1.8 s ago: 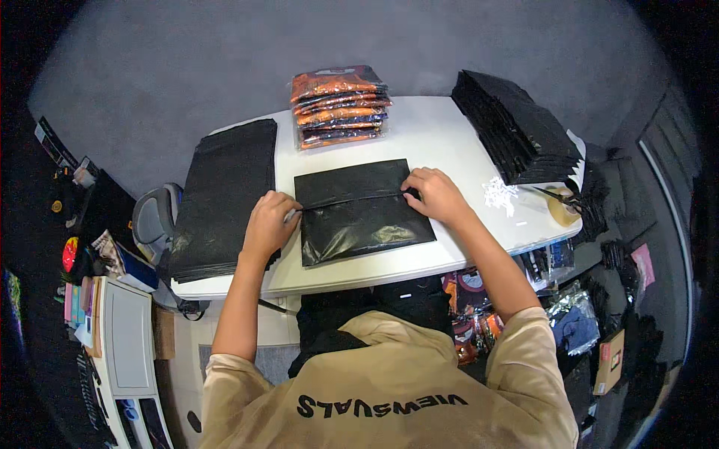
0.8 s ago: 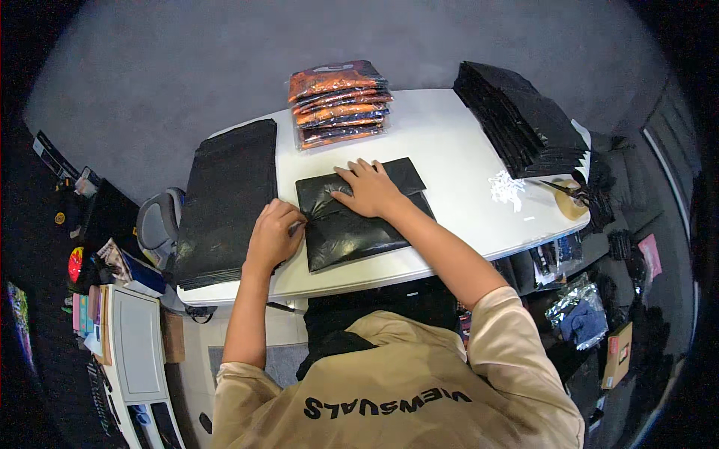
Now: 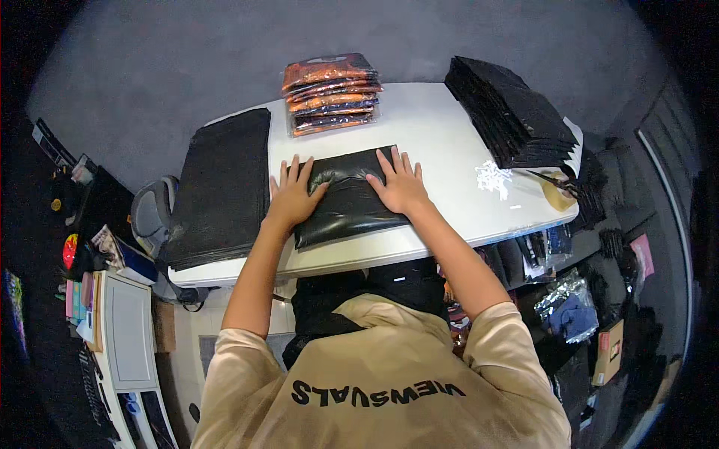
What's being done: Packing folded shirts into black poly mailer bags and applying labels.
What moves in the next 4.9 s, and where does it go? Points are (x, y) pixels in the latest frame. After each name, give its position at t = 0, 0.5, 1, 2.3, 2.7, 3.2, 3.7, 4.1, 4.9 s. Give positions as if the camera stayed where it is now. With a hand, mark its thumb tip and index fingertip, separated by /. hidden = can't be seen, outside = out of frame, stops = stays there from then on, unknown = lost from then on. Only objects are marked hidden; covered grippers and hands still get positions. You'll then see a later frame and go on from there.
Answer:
left hand: (325, 187)/(309, 159) (354, 215)/(343, 188) (358, 173)/(358, 162) (342, 226)/(331, 192) (340, 227)/(328, 192) (338, 230)/(326, 196) (343, 224)/(334, 199) (331, 226)/(330, 209) (351, 234)/(342, 196)

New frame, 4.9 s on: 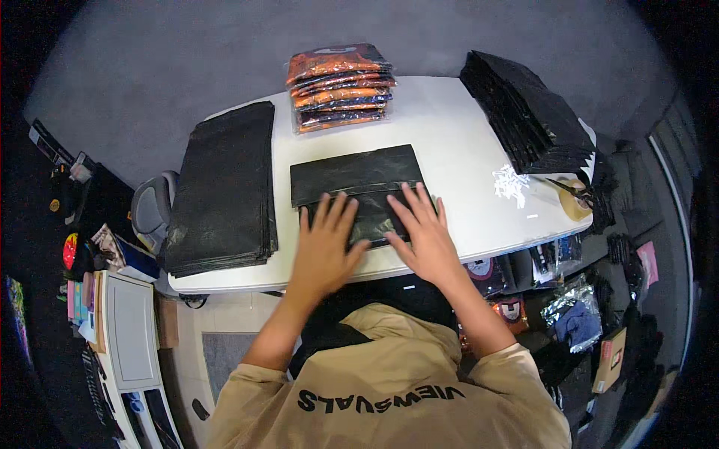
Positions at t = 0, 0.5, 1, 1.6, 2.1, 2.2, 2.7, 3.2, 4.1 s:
small white label: hidden hidden hidden hidden hidden hidden (488, 183) (448, 183) (354, 174)
left hand: (361, 241)/(352, 201) (336, 252)/(319, 217) (340, 211)/(331, 203) (490, 189)/(486, 178) (489, 183)/(486, 177) (488, 182)/(485, 177) (485, 183)/(481, 178) (437, 186)/(436, 179) (342, 179)/(339, 174)
right hand: (389, 234)/(397, 196) (392, 240)/(405, 200) (447, 239)/(454, 218) (505, 209)/(510, 198) (504, 209)/(510, 195) (504, 209)/(510, 195) (505, 208)/(511, 196) (493, 207)/(496, 187) (379, 232)/(375, 213)

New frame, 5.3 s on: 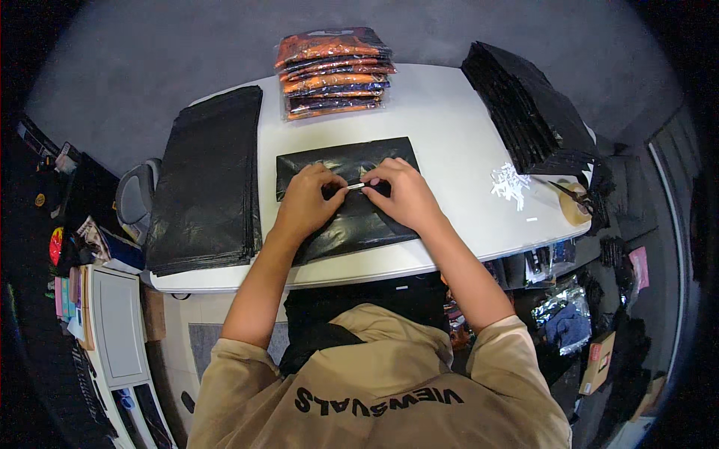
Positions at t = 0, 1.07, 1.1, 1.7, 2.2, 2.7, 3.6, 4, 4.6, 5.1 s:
left hand: (343, 194)/(339, 185) (340, 191)/(341, 184) (341, 191)/(341, 184) (340, 191)/(341, 185) (341, 193)/(341, 187) (342, 193)/(340, 187) (340, 192)/(340, 185) (337, 188)/(337, 182) (333, 183)/(335, 175) (338, 191)/(339, 184)

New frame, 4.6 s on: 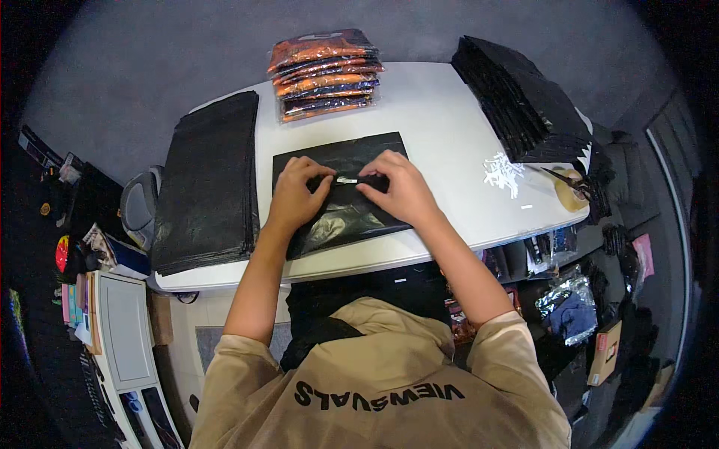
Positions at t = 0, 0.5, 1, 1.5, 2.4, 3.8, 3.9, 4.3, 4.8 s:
short piece of clear tape: hidden hidden hidden hidden hidden (502, 234) (503, 234) (471, 227) (391, 218)
left hand: (328, 180)/(330, 173) (334, 188)/(334, 181) (332, 186)/(332, 179) (321, 177)/(322, 171) (497, 219)/(490, 228) (508, 225)/(507, 223) (499, 223)/(499, 219) (461, 231)/(467, 217) (361, 241)/(369, 220)
right hand: (363, 187)/(366, 174) (362, 185)/(362, 177) (365, 184)/(364, 175) (366, 184)/(367, 175) (500, 227)/(459, 219) (510, 241)/(508, 240) (515, 242)/(514, 242) (471, 231)/(475, 220) (416, 245)/(417, 240)

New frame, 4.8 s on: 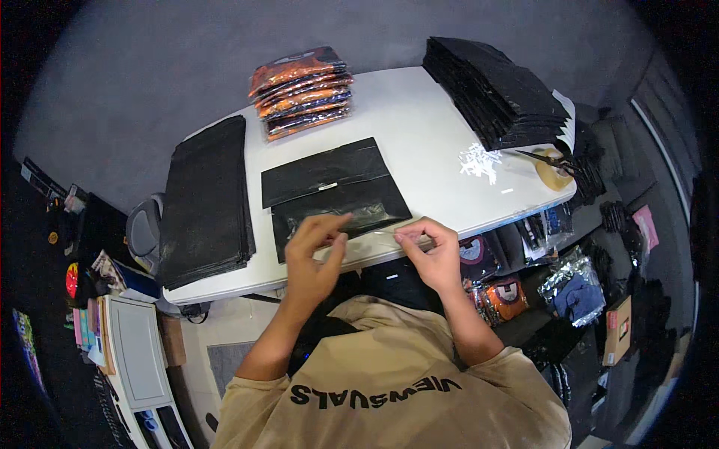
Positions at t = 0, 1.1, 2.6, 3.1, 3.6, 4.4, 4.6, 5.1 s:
short piece of clear tape: (366, 213) (324, 197) (239, 166) (246, 177) (251, 180) (253, 144) (313, 118) (319, 135)
left hand: (341, 238)/(346, 218) (326, 226)/(320, 211) (264, 197)/(235, 173) (269, 203)/(243, 181) (270, 206)/(245, 185) (267, 179)/(248, 151) (311, 168)/(306, 128) (321, 180)/(315, 140)
right hand: (395, 237)/(396, 232) (350, 235)/(349, 219) (393, 178)/(388, 168) (394, 173)/(392, 169) (383, 177)/(379, 168) (340, 196)/(336, 188) (340, 194)/(337, 189) (332, 160)/(327, 153)

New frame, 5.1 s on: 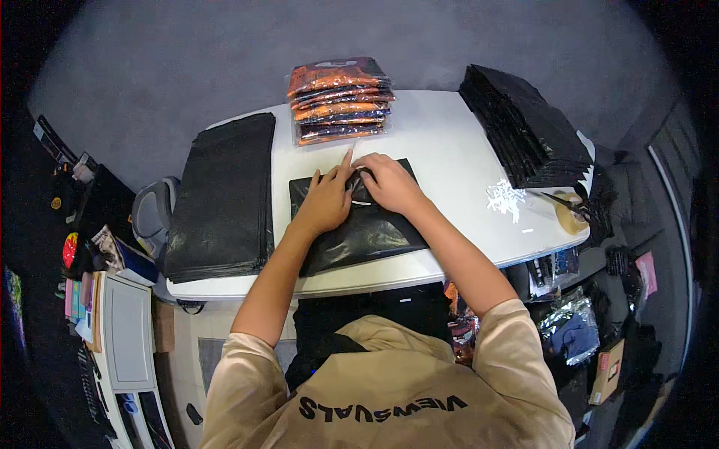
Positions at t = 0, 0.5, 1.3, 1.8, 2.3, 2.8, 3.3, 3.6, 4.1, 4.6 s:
short piece of clear tape: (353, 147) (314, 157) (323, 150) (307, 141) (288, 187) (277, 181) (281, 180) (315, 171) (320, 179) (316, 178)
left hand: (348, 193)/(349, 152) (316, 199)/(307, 159) (316, 159)/(314, 151) (306, 157)/(299, 143) (301, 226)/(279, 191) (290, 208)/(268, 183) (292, 209)/(272, 184) (309, 213)/(300, 172) (304, 220)/(309, 180) (302, 220)/(306, 180)
right hand: (363, 175)/(358, 167) (374, 183)/(371, 163) (359, 153)/(376, 165) (395, 152)/(406, 159) (408, 237)/(407, 214) (423, 208)/(422, 198) (427, 198)/(428, 195) (427, 201)/(429, 197) (428, 203)/(429, 199) (350, 178)/(347, 166)

